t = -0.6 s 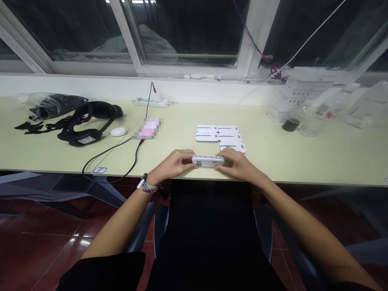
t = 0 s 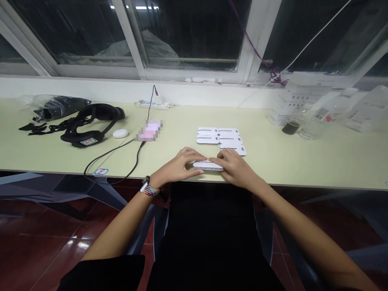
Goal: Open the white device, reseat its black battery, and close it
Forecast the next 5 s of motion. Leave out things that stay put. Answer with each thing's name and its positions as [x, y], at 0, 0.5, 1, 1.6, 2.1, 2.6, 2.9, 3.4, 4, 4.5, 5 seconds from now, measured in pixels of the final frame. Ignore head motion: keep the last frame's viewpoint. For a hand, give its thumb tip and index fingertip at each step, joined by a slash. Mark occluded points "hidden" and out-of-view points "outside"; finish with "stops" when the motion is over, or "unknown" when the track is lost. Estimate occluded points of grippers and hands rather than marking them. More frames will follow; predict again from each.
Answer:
white rectangular device: [208, 166] [206, 161] [206, 120] [207, 124] [209, 129] stops
white rectangular device: [207, 131] [207, 131] [207, 131] [209, 130] [209, 138] stops
white rectangular device: [207, 139] [207, 139] [207, 139] [208, 139] [208, 147] stops
left hand: [204, 172]/[209, 160] [205, 168]/[212, 155] [206, 124]/[208, 119] [216, 129]/[215, 124] [213, 134]/[217, 130] [213, 135]/[217, 132] [213, 135]/[217, 132] [197, 126]/[199, 123] [190, 131]/[194, 128] stops
right hand: [221, 167]/[208, 162] [219, 167]/[212, 154] [226, 142]/[226, 135] [221, 136]/[223, 130] [222, 135]/[223, 131] [222, 136]/[223, 131] [222, 137]/[223, 132] [240, 128]/[240, 121] [245, 133]/[243, 132] stops

